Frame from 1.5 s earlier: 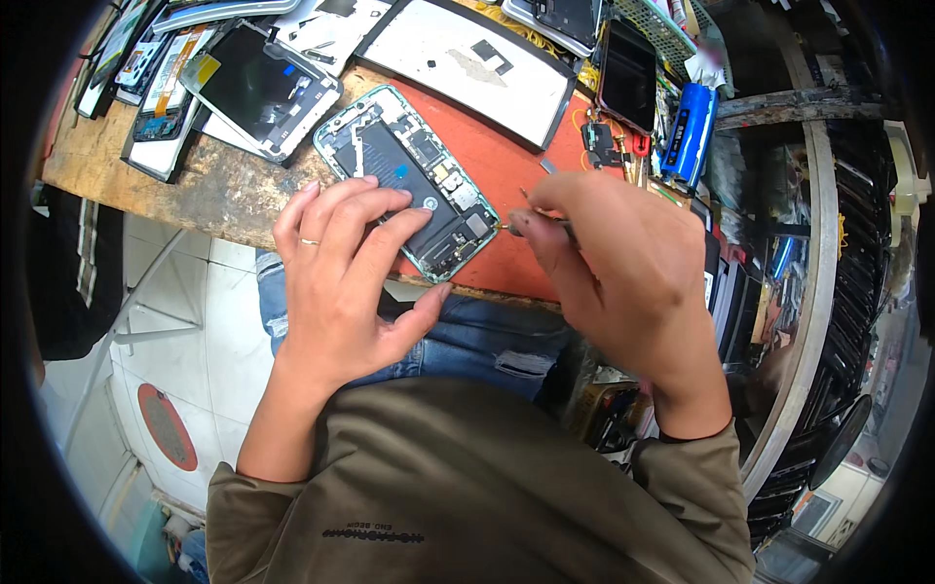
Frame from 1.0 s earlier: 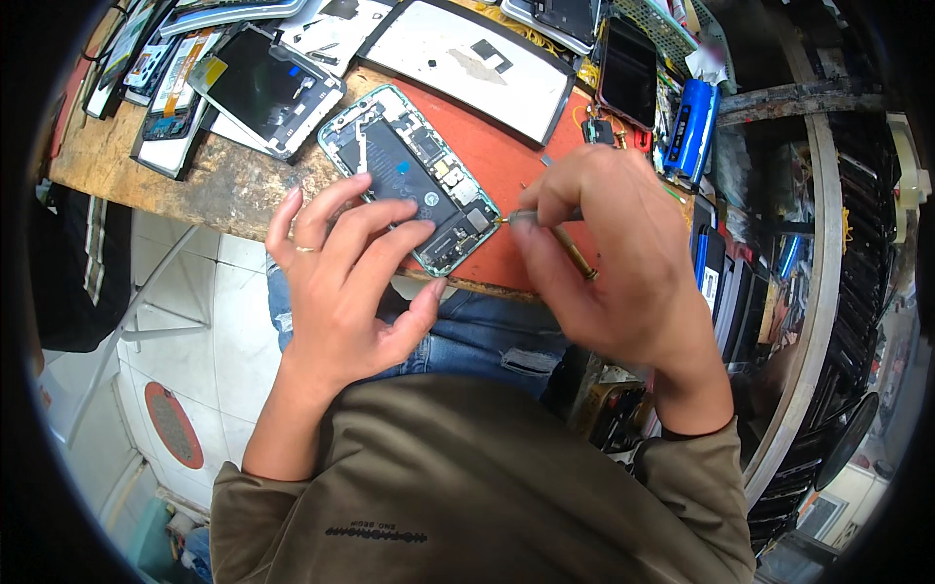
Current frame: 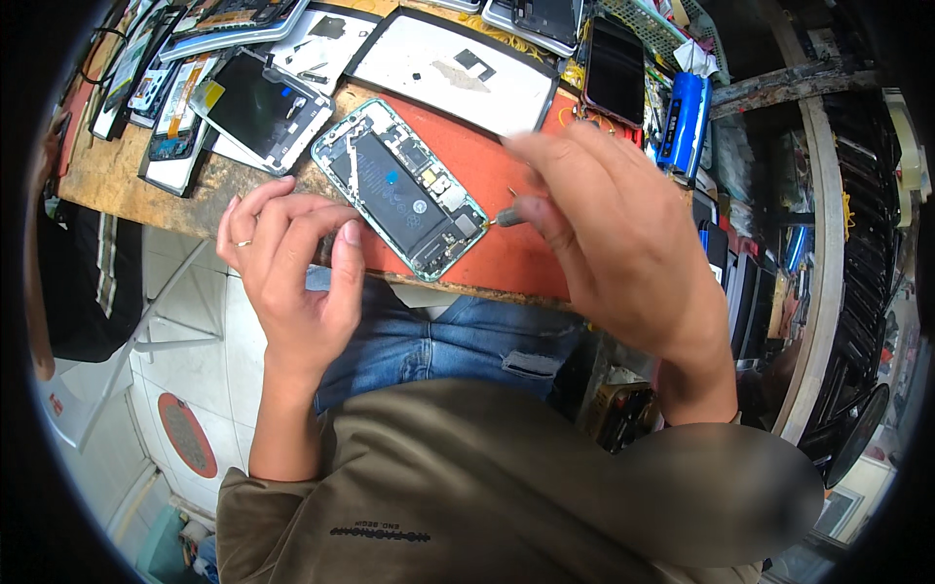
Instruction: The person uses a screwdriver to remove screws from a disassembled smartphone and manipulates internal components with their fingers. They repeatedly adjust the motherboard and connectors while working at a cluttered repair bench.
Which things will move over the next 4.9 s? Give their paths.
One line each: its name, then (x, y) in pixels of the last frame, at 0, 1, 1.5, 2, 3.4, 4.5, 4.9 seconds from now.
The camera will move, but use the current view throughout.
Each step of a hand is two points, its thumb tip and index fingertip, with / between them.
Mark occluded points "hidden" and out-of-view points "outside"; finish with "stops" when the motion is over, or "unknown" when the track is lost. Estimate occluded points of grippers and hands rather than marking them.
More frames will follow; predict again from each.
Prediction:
grey screwdriver with green cap: (526, 213) (579, 184) (598, 190) (562, 223) (571, 223) (546, 234) (548, 230)
left hand: (349, 232)/(351, 224) (438, 276)/(438, 240) (452, 293)/(447, 251) (455, 287)/(456, 252) (447, 292)/(447, 256) (406, 259)/(419, 222) (404, 253)/(419, 220)
right hand: (536, 206)/(511, 158) (562, 185)/(561, 139) (559, 193)/(568, 151) (540, 212)/(545, 183) (542, 209)/(550, 186) (523, 223)/(517, 205) (524, 222)/(525, 201)

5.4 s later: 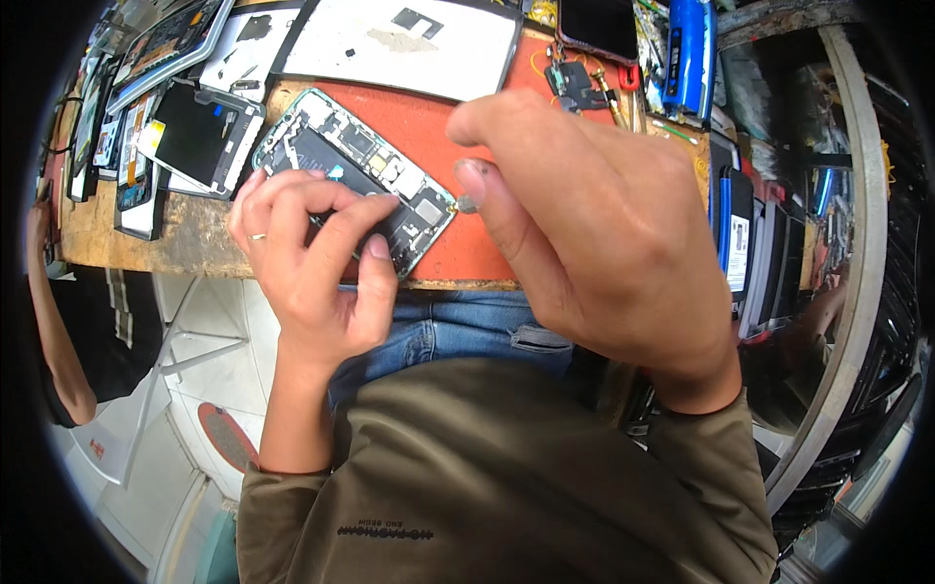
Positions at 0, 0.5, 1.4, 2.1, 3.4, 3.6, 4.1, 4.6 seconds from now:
grey screwdriver with green cap: (470, 203) (490, 223) (474, 224) (592, 195) (485, 154) (549, 148) (590, 130) (590, 130)
thin brass screwdriver: (530, 215) (530, 215) (530, 215) (530, 215) (530, 215) (530, 215) (534, 196) (560, 180)
left hand: (376, 246)/(385, 202) (389, 246)/(406, 198) (414, 252)/(417, 198) (380, 286)/(377, 257) (346, 259)/(348, 243) (303, 183)/(286, 184) (305, 174)/(296, 169) (271, 224)/(276, 207)
right hand: (488, 177)/(477, 143) (487, 188)/(462, 157) (484, 193)/(431, 160) (615, 135)/(591, 57) (458, 188)/(471, 165) (520, 164)/(531, 147) (542, 194)/(551, 179) (412, 250)/(423, 243)

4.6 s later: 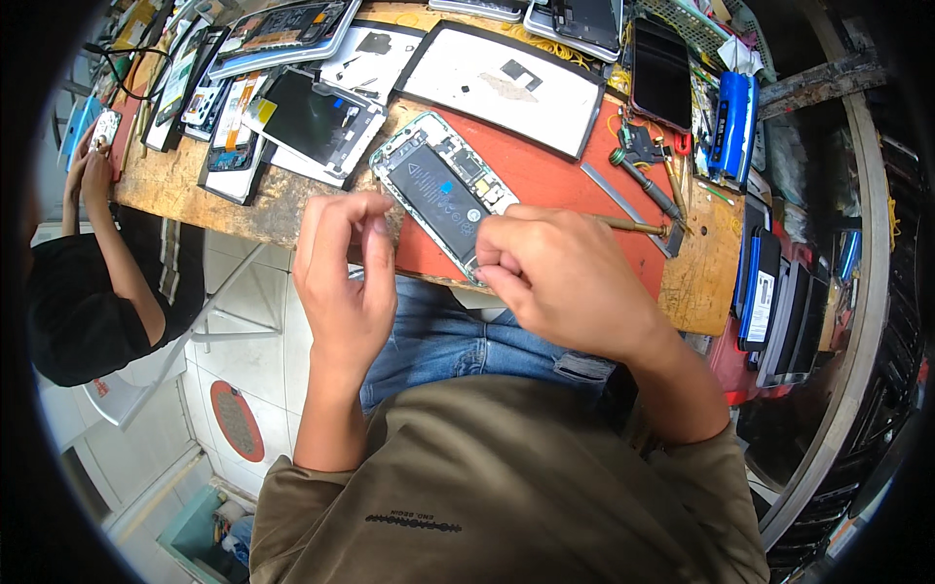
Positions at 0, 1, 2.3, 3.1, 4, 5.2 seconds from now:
small silver metal bracket: hidden hidden (495, 238) (505, 249) (510, 250) (500, 261)
left hand: (370, 219)/(379, 204) (408, 270)/(416, 252) (468, 264)/(466, 238) (470, 306)/(481, 280) (472, 314)/(481, 275) (488, 288)/(484, 287)
right hand: (490, 265)/(501, 261) (499, 273)/(511, 259) (522, 214)/(523, 208) (521, 216)/(523, 205) (536, 210)/(538, 201) (528, 240)/(533, 229)

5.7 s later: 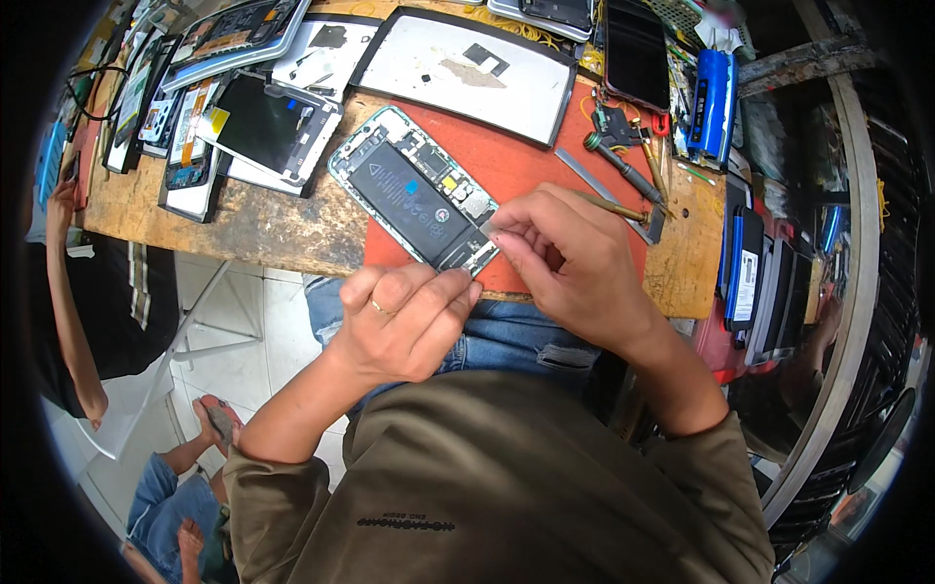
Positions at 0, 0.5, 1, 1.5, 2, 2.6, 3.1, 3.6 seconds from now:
left hand: (466, 288)/(460, 300) (465, 298)/(475, 293) (462, 291)/(482, 260) (474, 293)/(484, 246) (472, 292)/(486, 244) (468, 291)/(483, 248) (472, 291)/(484, 251) (472, 285)/(483, 233)
right hand: (503, 240)/(509, 226) (495, 237)/(495, 227) (534, 241)/(533, 226) (529, 260)/(516, 238) (522, 264)/(510, 239) (520, 269)/(509, 236) (527, 261)/(512, 235) (517, 289)/(510, 267)

